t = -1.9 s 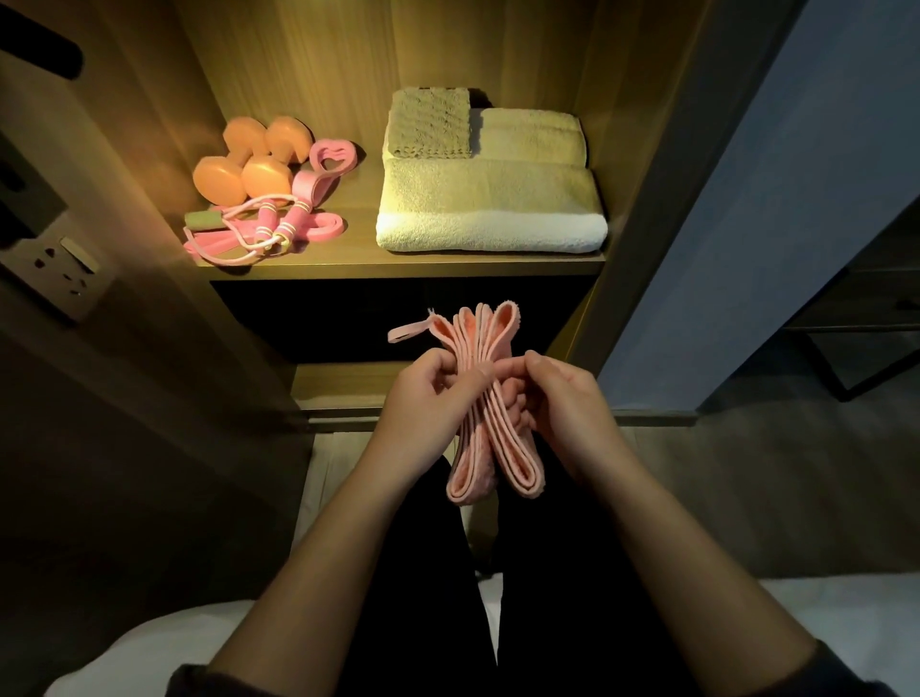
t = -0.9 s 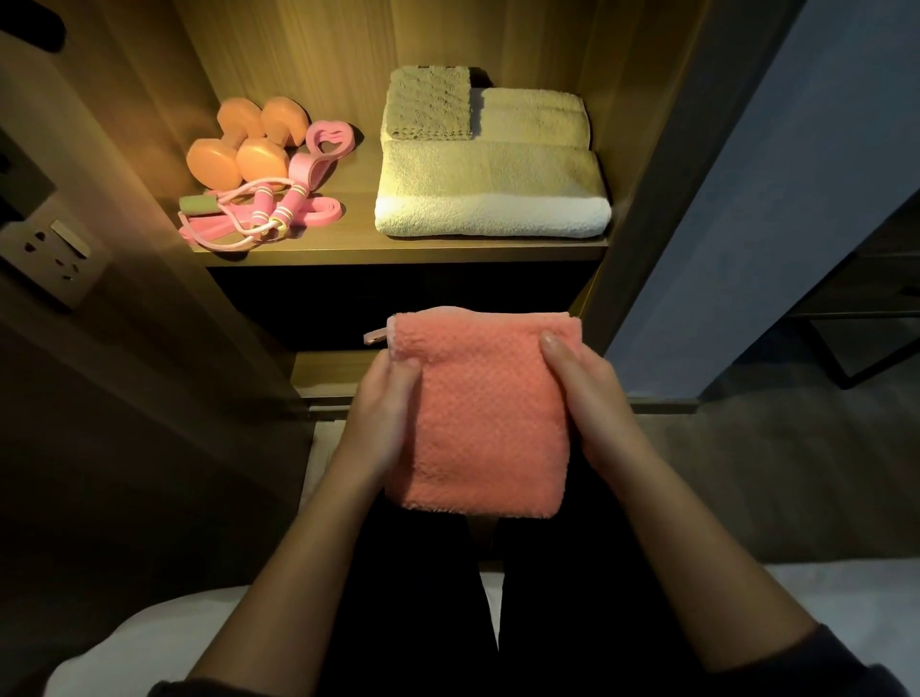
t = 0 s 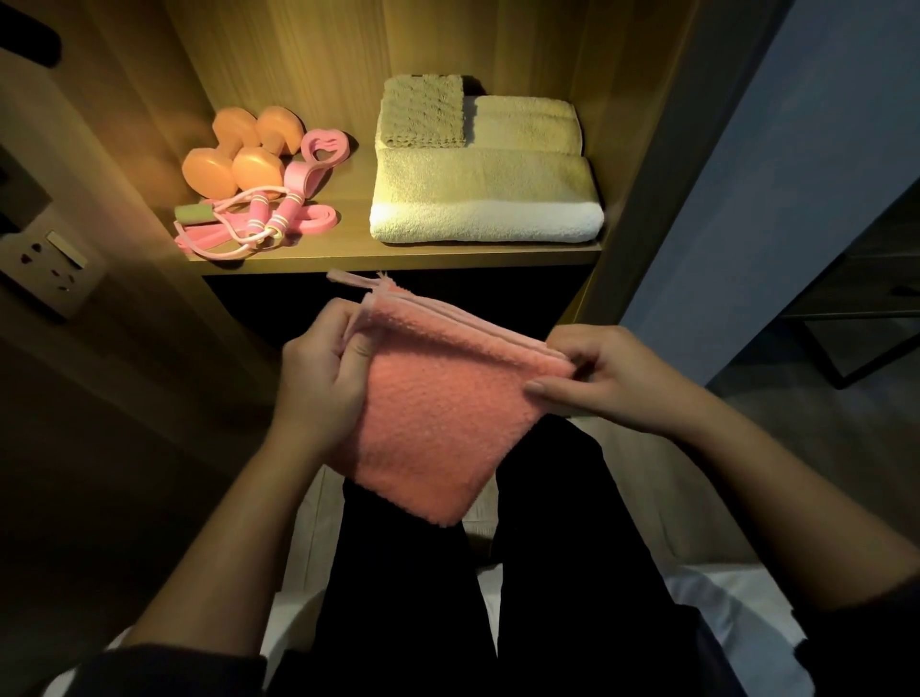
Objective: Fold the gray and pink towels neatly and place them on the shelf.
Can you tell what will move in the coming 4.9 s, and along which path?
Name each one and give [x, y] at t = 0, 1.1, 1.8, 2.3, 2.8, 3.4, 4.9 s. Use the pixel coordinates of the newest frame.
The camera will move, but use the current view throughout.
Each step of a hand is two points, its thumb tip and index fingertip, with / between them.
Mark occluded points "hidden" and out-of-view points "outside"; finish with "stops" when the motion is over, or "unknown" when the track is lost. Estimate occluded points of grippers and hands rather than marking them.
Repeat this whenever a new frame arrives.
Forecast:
pink towel: [438, 402] [351, 400] [418, 383] [436, 371] [459, 407] [485, 408] [490, 354]
left hand: [374, 314]/[375, 331] [283, 341]/[293, 342] [349, 317]/[359, 315] [349, 324]/[358, 314] [386, 339]/[392, 347] [405, 323]/[432, 343] [444, 340]/[432, 346]
right hand: [524, 386]/[546, 389] [578, 372]/[574, 352] [495, 388]/[480, 363] [530, 392]/[514, 347] [502, 383]/[499, 361] [545, 322]/[529, 333] [536, 341]/[542, 347]

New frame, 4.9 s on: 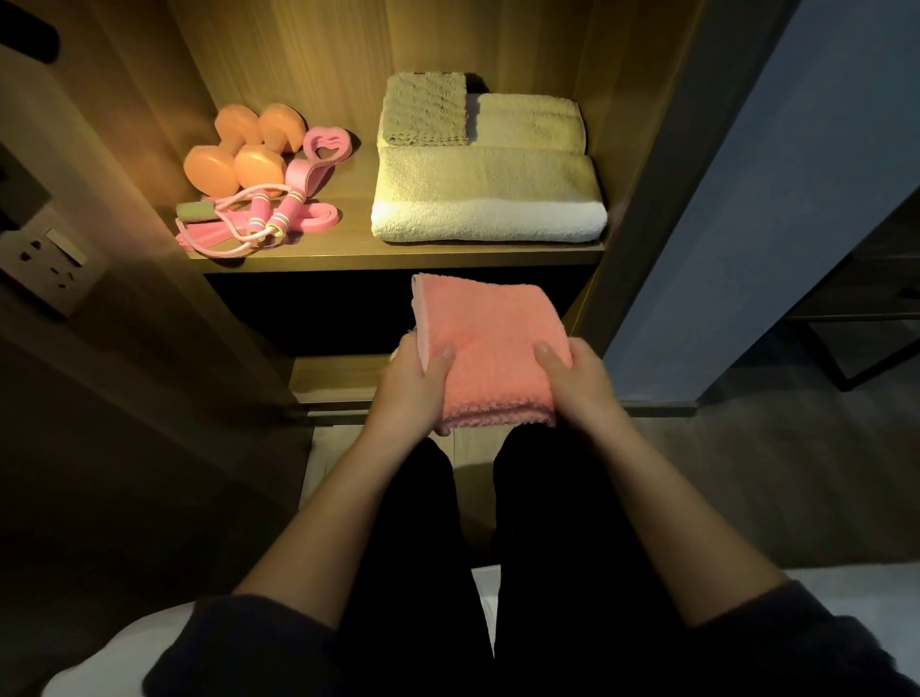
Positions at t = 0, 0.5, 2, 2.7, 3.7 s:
pink towel: [490, 352] [524, 203] [563, 148] [550, 147] [550, 147]
left hand: [444, 338]/[432, 343] [474, 213]/[472, 216] [536, 165]/[528, 152] [537, 188]/[525, 158] [535, 176]/[518, 143]
right hand: [537, 339]/[543, 345] [574, 214]/[582, 201] [592, 218]/[603, 189] [554, 182]/[572, 160] [549, 174]/[566, 144]

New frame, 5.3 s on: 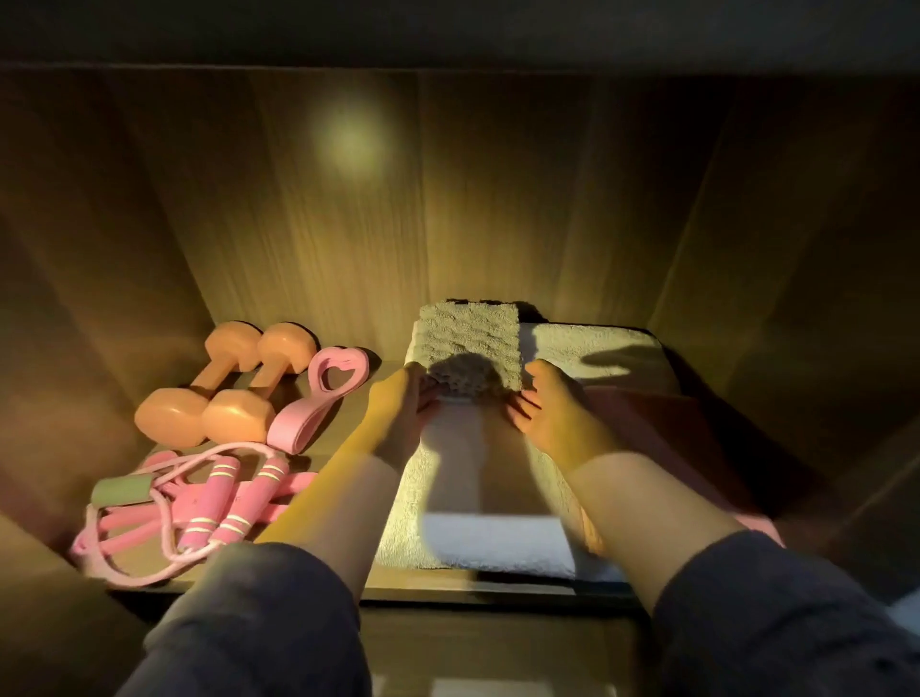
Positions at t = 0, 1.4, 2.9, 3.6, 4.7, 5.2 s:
gray textured towel: [469, 349] [475, 452] [476, 397] [532, 580] [466, 452] [476, 448]
left hand: [421, 373]/[430, 374] [433, 488]/[439, 487] [474, 356]/[479, 324] [473, 523]/[463, 498] [427, 433]/[407, 432] [435, 420]/[402, 389]
right hand: [520, 368]/[517, 372] [513, 483]/[538, 464] [505, 407]/[518, 384] [546, 490]/[570, 488] [514, 460]/[552, 442] [519, 472]/[545, 455]

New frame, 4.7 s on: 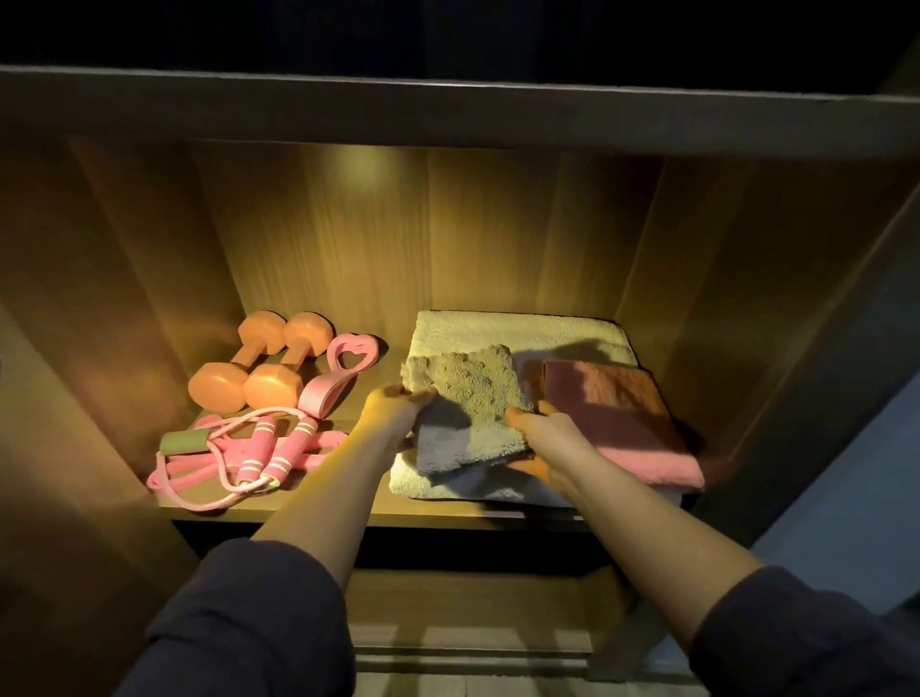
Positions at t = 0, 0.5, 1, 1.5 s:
left hand: [434, 393]/[416, 396] [439, 389]/[411, 365] [465, 418]/[456, 376] [494, 411]/[487, 368]
right hand: [501, 412]/[531, 404] [505, 424]/[526, 415] [486, 419]/[496, 381] [545, 386]/[548, 352]

